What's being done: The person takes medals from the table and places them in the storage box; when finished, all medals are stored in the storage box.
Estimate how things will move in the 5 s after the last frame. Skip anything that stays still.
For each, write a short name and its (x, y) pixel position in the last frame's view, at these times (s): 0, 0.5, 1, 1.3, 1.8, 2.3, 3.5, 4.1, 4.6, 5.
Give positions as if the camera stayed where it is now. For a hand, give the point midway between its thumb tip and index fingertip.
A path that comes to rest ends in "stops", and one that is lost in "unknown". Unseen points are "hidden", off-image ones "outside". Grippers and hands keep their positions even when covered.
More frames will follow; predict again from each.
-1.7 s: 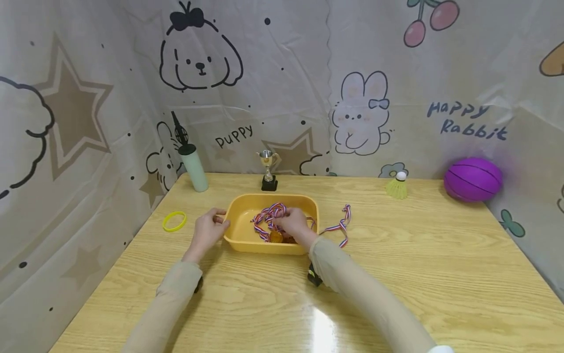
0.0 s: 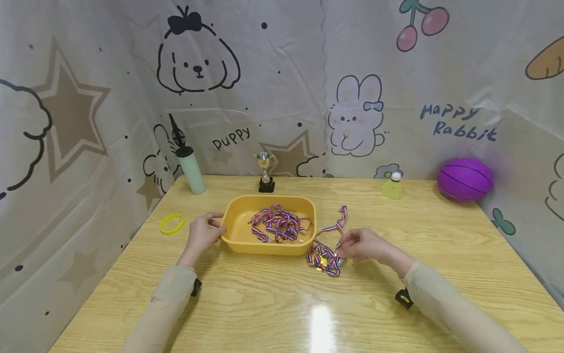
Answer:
silver medal with striped ribbon: (332, 263) (333, 262) (341, 260) (343, 258) (345, 260) (353, 261) (338, 203) (306, 189) (280, 213) (276, 228)
right hand: (337, 247) (336, 254) (339, 243) (341, 236) (342, 233) (341, 231) (326, 175) (303, 163) (283, 187) (278, 204)

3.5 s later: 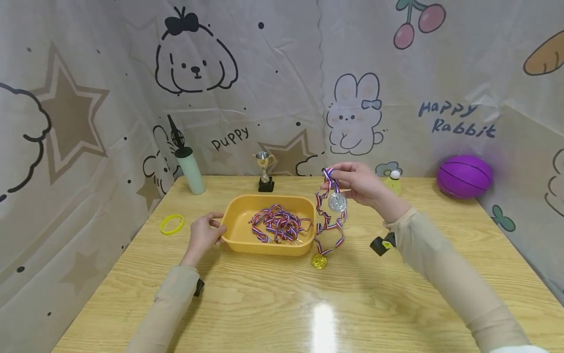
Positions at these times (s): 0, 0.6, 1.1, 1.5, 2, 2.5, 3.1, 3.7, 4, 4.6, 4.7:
silver medal with striped ribbon: (337, 202) (304, 188) (279, 212) (275, 227) (271, 229) (271, 231) (273, 237) stops
right hand: (324, 174) (301, 162) (282, 187) (277, 203) (269, 215) (269, 213) (273, 208) (300, 193) (320, 199) (338, 219) (338, 221)

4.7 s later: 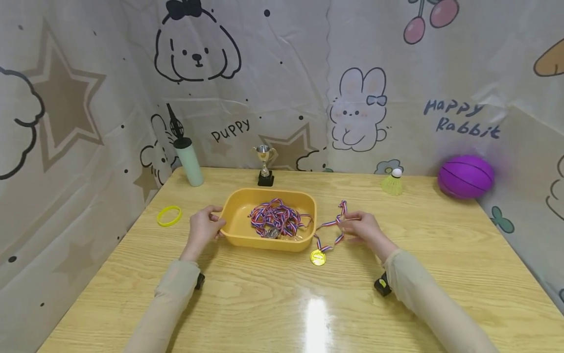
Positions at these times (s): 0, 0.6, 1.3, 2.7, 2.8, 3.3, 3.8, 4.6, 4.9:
gold medal with striped ribbon: (318, 257) (318, 257) (317, 258) (319, 259) (322, 256) (321, 251) (322, 251) (334, 240) (336, 228)
right hand: (339, 218) (322, 230) (315, 236) (316, 236) (317, 236) (321, 231) (321, 227) (328, 215) (330, 204)

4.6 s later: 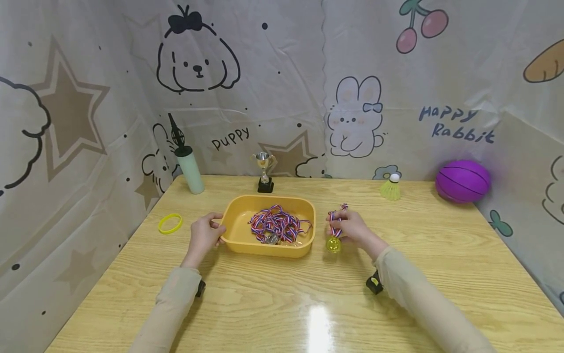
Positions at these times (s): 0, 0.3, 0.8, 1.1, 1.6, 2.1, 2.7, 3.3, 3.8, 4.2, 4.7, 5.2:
gold medal with striped ribbon: (333, 244) (335, 232) (332, 218) (325, 214) (309, 207) (299, 216) (292, 230) (292, 237) (293, 240) stops
right hand: (327, 220) (328, 209) (325, 193) (317, 189) (300, 182) (294, 192) (287, 207) (286, 213) (283, 218) (282, 220) (281, 219) (300, 209)

